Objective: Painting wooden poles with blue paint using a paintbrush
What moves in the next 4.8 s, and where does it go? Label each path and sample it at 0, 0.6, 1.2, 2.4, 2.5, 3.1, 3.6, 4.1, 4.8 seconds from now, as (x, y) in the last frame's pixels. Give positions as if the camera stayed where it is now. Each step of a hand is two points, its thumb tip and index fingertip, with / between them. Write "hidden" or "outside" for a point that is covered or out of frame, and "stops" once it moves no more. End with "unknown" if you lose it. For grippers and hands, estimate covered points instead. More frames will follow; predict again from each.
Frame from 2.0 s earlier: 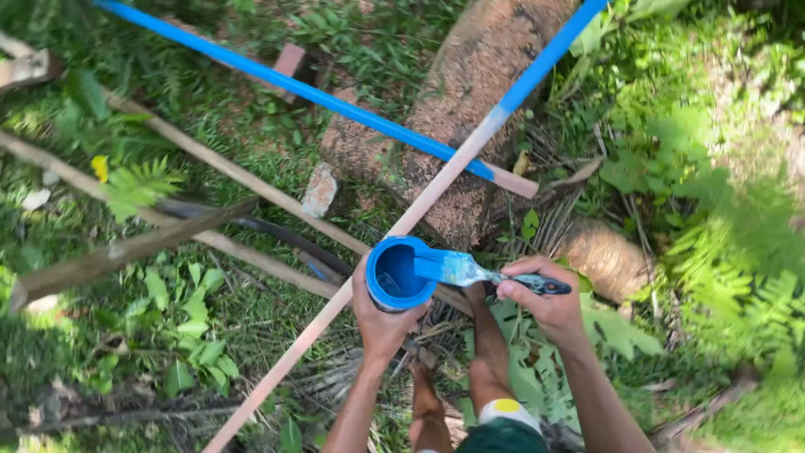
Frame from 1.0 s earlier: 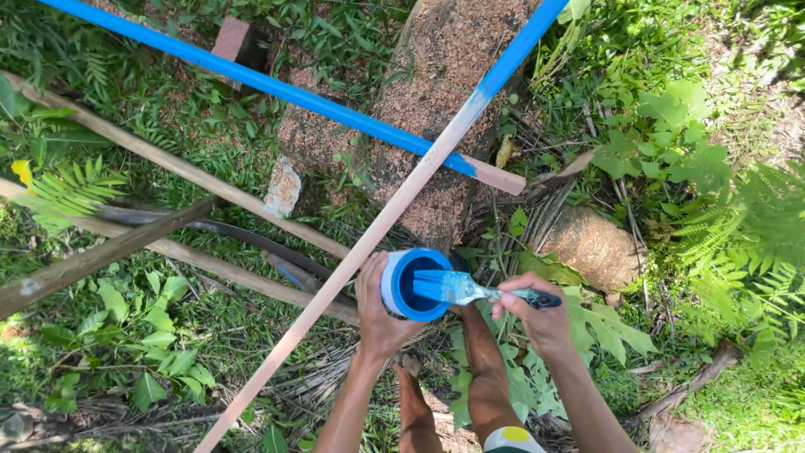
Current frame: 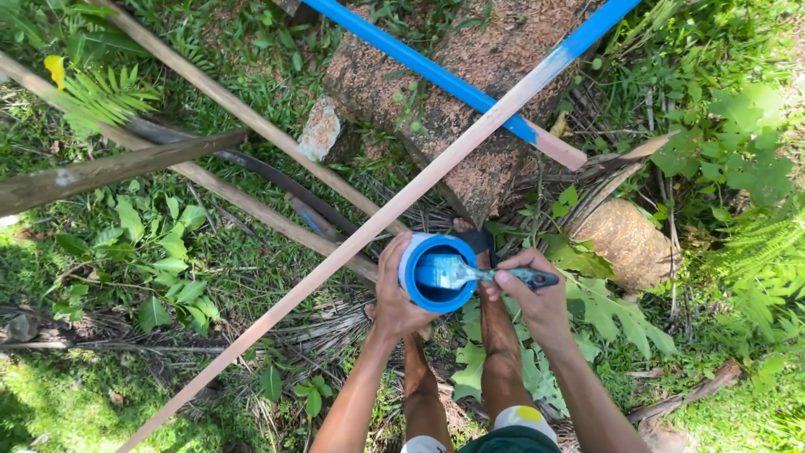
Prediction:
blue paint can: (438, 273) (398, 275) (358, 287) (334, 298) (338, 307) (339, 319) hidden hidden (329, 363)
paintbrush with dark handle: (482, 274) (437, 272) (381, 273) (350, 284) (353, 292) (353, 304) hidden hidden (355, 347)
left hand: (458, 301)/(408, 241) (428, 300)/(371, 249) (400, 289)/(333, 256) (359, 318)/(300, 286) (344, 324)/(288, 295) (312, 406)/(264, 384) unknown
right hand: (498, 275)/(500, 269) (457, 266)/(452, 261) (428, 281)/(422, 270) (419, 203)/(428, 166) (410, 264)/(387, 233) (424, 187)/(431, 168) (340, 261)/(349, 248) (480, 105)/(526, 107) (391, 291)/(375, 283)

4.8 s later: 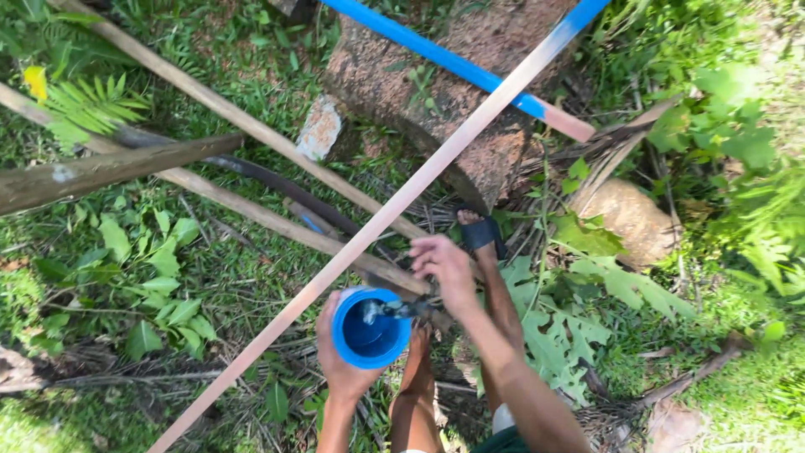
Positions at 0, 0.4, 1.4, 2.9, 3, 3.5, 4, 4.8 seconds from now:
blue paint can: (371, 328) (508, 244) (558, 198) (539, 182) (529, 183) (473, 213) (463, 219) (483, 219)
paintbrush with dark handle: (396, 310) (549, 225) (599, 207) (642, 136) (650, 97) (513, 122) (594, 44) (553, 83)
left hand: (397, 344)/(333, 301) (525, 273)/(468, 211) (561, 232)/(526, 166) (546, 215)/(510, 147) (539, 213)/(499, 149) (501, 240)/(441, 189) (487, 248)/(430, 194) (510, 246)/(449, 188)
right hand: (428, 250)/(407, 248) (567, 240)/(568, 201) (594, 233)/(582, 238) (687, 132)/(683, 133) (675, 93)/(677, 95) (516, 124)/(521, 125) (599, 42)/(606, 49) (550, 88)/(549, 101)

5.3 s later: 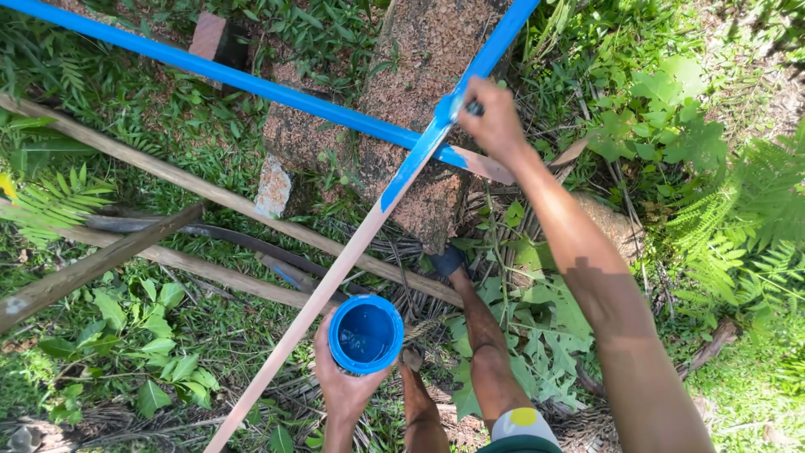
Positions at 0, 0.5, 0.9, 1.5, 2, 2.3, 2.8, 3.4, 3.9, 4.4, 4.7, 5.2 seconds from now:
blue paint can: (366, 335) (366, 338) (363, 342) (375, 344) (375, 341) (377, 344) (378, 344) (381, 343) (376, 347) (361, 359) (356, 365) (360, 374)
paintbrush with dark handle: (458, 108) (443, 115) (398, 187) (496, 99) (447, 164) (517, 75) (460, 152) (462, 138) (473, 106) (401, 211) (397, 228) (447, 174)
left hand: (395, 357)/(330, 314) (395, 361)/(330, 316) (393, 364)/(327, 320) (404, 368)/(339, 322) (404, 366)/(339, 320) (404, 368)/(340, 323) (408, 368)/(343, 321) (409, 368)/(344, 321) (404, 371)/(338, 326) (390, 380)/(323, 338) (383, 388)/(319, 346) (387, 396)/(320, 355)
right hand: (460, 108)/(465, 115) (442, 134)/(423, 134) (394, 193)/(399, 191) (494, 108)/(498, 113) (448, 168)/(453, 171) (516, 80)/(525, 84) (463, 151)/(469, 158) (462, 138)/(467, 145) (469, 111)/(469, 117) (400, 216)/(397, 217) (401, 232)/(404, 231) (442, 185)/(447, 190)

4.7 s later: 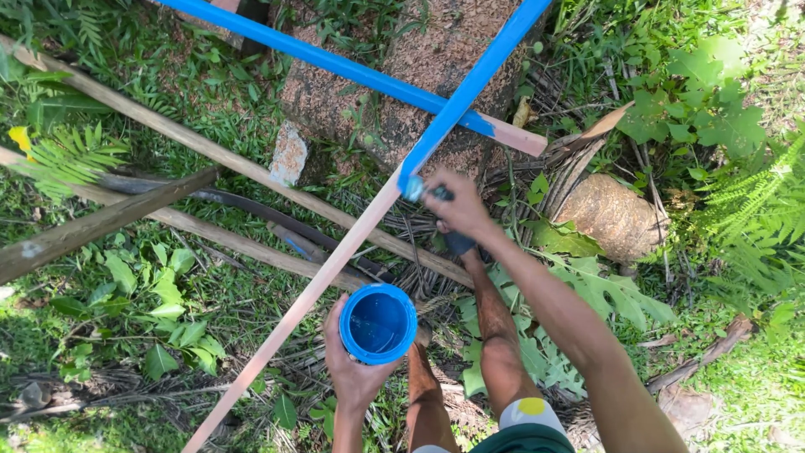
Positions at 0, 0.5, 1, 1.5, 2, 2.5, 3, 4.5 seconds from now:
blue paint can: (377, 323) (381, 332) (382, 339) (392, 336) (394, 337) (382, 342) (372, 357) (338, 396)
paintbrush with dark handle: (423, 190) (480, 134) (425, 202) (496, 129) (421, 202) (470, 101) (401, 177) (367, 228)
left hand: (404, 348)/(340, 302) (408, 356)/(341, 310) (410, 360)/(345, 313) (420, 359)/(355, 310) (421, 357)/(359, 307) (410, 363)/(344, 318) (400, 377)/(332, 334) (366, 413)/(297, 376)
right hand: (427, 194)/(430, 194) (474, 145)/(479, 151) (432, 209)/(435, 208) (484, 143)/(489, 147) (422, 213)/(424, 213) (467, 105)/(471, 111) (412, 211)/(388, 201) (364, 229)/(370, 234)

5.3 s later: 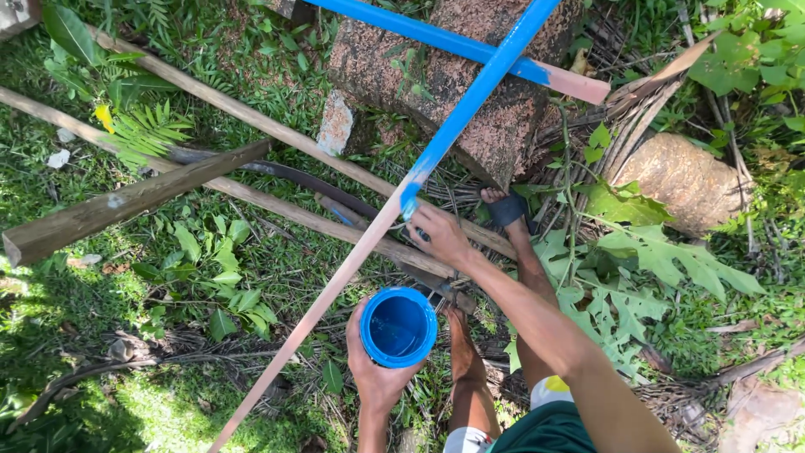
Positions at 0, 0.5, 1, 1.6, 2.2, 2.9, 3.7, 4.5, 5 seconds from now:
blue paint can: (399, 327) (404, 331) (407, 328) (400, 334) (379, 353) (349, 369) (364, 357) stops
paintbrush with dark handle: (411, 211) (485, 126) (437, 194) (478, 136) (411, 205) (436, 184) (424, 203) (404, 234) (439, 163)
left hand: (429, 348)/(362, 304) (432, 351)/(365, 307) (434, 348)/(368, 304) (428, 353)/(362, 310) (405, 372)/(340, 334) (375, 389)/(312, 353) (388, 374)/(325, 338) (390, 376)/(329, 340) (391, 379)/(330, 345)
right hand: (446, 215)/(440, 212) (476, 136)/(480, 140) (430, 212)/(437, 215) (468, 149)/(474, 154) (414, 220)/(412, 225) (434, 187)/(440, 190) (428, 211)/(427, 214) (412, 246)/(412, 248) (435, 183)/(435, 184)

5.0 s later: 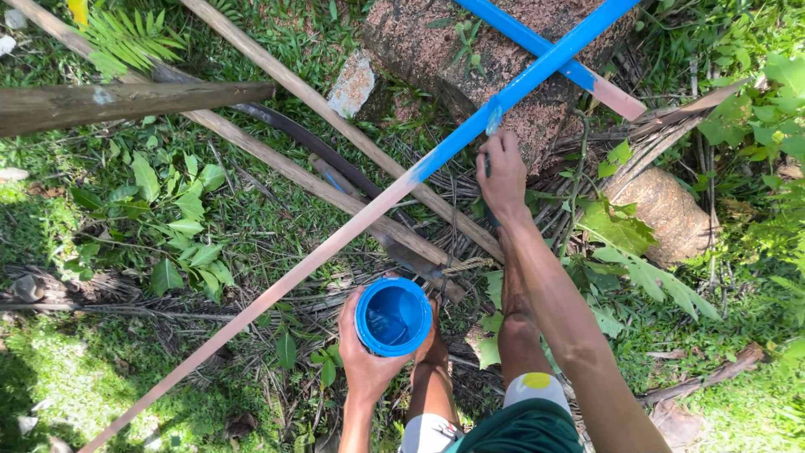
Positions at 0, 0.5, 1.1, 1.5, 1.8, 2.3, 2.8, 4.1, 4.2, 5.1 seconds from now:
blue paint can: (392, 317) (379, 324) (363, 332) (351, 335) (352, 334) (367, 329) (392, 314) (512, 226) (518, 227) (422, 329)
paintbrush with dark handle: (492, 133) (383, 195) (440, 135) (374, 189) (428, 151) (431, 181) (441, 162) outside outside (425, 176)
left hand: (416, 339)/(356, 294) (404, 346)/(342, 302) (388, 356)/(329, 313) (373, 357)/(316, 316) (377, 356)/(317, 316) (390, 352)/(332, 309) (416, 336)/(357, 289) (529, 255)/(484, 191) (536, 258)/(490, 193) (443, 358)/(388, 297)
right hand: (480, 154)/(482, 154) (389, 204)/(387, 203) (420, 150)/(420, 154) (370, 178)/(382, 184) (424, 137)/(437, 152) (417, 197)/(422, 199) (440, 161)/(448, 166) unknown

